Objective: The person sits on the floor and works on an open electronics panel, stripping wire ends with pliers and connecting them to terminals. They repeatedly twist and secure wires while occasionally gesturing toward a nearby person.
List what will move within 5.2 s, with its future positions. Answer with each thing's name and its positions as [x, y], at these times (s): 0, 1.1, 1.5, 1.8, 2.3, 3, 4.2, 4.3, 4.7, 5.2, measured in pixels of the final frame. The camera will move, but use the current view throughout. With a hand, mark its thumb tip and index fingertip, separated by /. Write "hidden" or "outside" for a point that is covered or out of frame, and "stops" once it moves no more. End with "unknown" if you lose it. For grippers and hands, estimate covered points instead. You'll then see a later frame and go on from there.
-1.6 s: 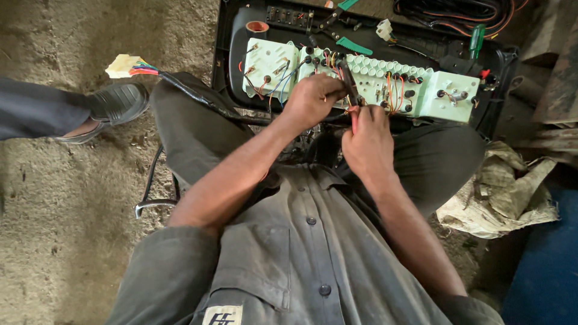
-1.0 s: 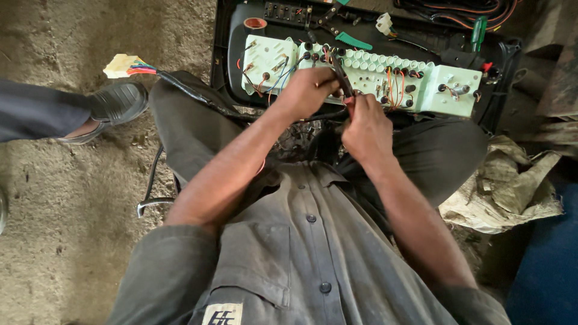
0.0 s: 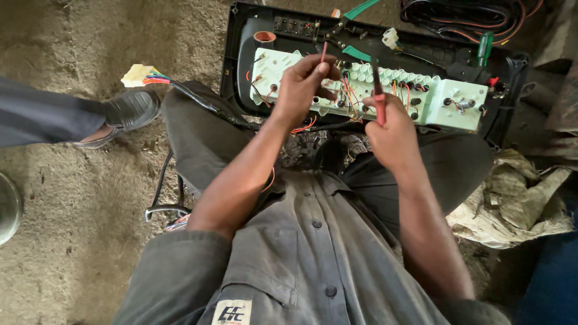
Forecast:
red-handled pliers: [378, 93] [359, 77] [343, 85] [416, 76] [398, 69] stops
pink wire: [324, 53] hidden hidden hidden hidden [322, 104] [313, 110] stops
long orange wire: [272, 180] [272, 180] [272, 180] [272, 180] [270, 185] [266, 193] stops
left hand: [326, 67]/[334, 61] [343, 67]/[343, 76] [323, 68]/[321, 79] [287, 54]/[292, 62] [306, 125]/[304, 123] [300, 130]/[301, 127] [303, 139]/[302, 133] [306, 139]/[305, 132] [306, 135]/[309, 132] [307, 132]/[309, 130]
right hand: [375, 123]/[369, 101] [366, 113]/[359, 110] [359, 107]/[344, 102] [405, 77]/[409, 63] [394, 79]/[398, 76] [321, 127]/[320, 123] [313, 137]/[308, 134] [312, 138]/[308, 135] [312, 140]/[310, 139] [316, 134]/[314, 132]

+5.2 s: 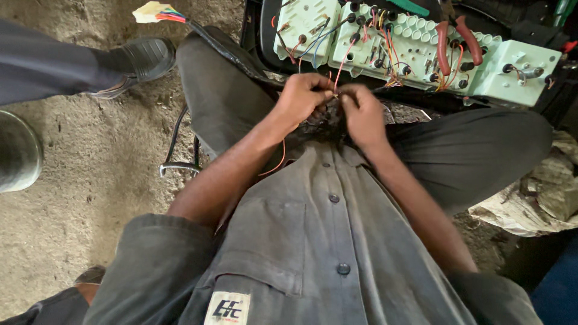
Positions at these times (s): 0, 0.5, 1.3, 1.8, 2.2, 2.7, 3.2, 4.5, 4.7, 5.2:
left hand: [331, 94]/[334, 92] [332, 90]/[334, 90] [331, 94]/[332, 93] [331, 92]/[333, 90] [331, 94]/[333, 92] [332, 91]/[336, 90] [332, 92]/[336, 89] [329, 89]/[330, 77] [330, 93]/[327, 83] [331, 100]/[331, 96]
right hand: [342, 97]/[340, 95] [338, 91]/[337, 91] [341, 99]/[340, 96] [337, 98]/[336, 100] [337, 98]/[334, 100] [338, 95]/[337, 96] [339, 92]/[338, 96] [342, 96]/[333, 87] [334, 92]/[332, 89] [377, 52]/[378, 28]

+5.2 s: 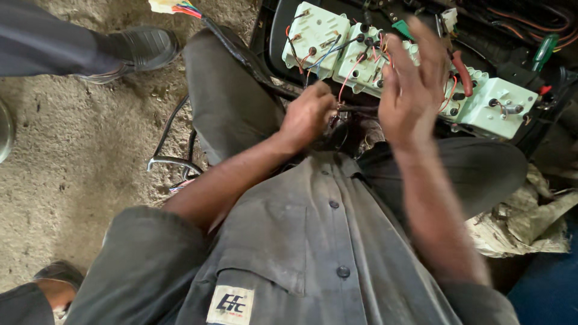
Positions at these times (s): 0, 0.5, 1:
pink wire: hidden [364, 92] [351, 91]
left hand: [332, 111]/[332, 108] [341, 114]/[346, 107] [341, 113]/[343, 107]
right hand: [385, 72]/[389, 51] [368, 108]/[366, 105] [348, 116]/[347, 111]

